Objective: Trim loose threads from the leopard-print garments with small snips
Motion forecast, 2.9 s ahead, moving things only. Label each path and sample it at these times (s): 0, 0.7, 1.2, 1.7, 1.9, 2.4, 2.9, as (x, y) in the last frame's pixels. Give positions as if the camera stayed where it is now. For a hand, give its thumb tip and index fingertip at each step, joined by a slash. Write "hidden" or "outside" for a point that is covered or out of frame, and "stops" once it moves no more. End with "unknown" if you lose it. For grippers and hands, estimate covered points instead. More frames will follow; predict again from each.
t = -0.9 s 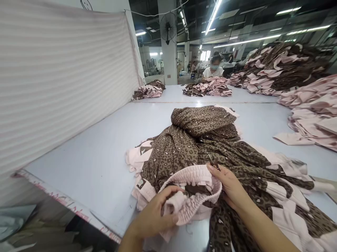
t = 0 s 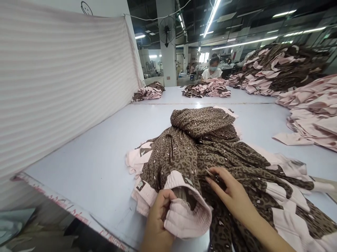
small black thread snips: (217, 181) (210, 211) (204, 223) (206, 224) (207, 225) (201, 222) (204, 227)
left hand: (181, 220)/(176, 202) (184, 218)/(176, 204) (189, 221)/(180, 205) (183, 220)/(177, 205) (185, 217)/(176, 206) (189, 225)/(181, 208) (176, 224)/(186, 212)
right hand: (207, 178)/(207, 174) (205, 216)/(203, 216) (196, 224)/(196, 227) outside/(192, 251) (198, 230)/(192, 222) (194, 224)/(192, 225) (195, 229)/(196, 233)

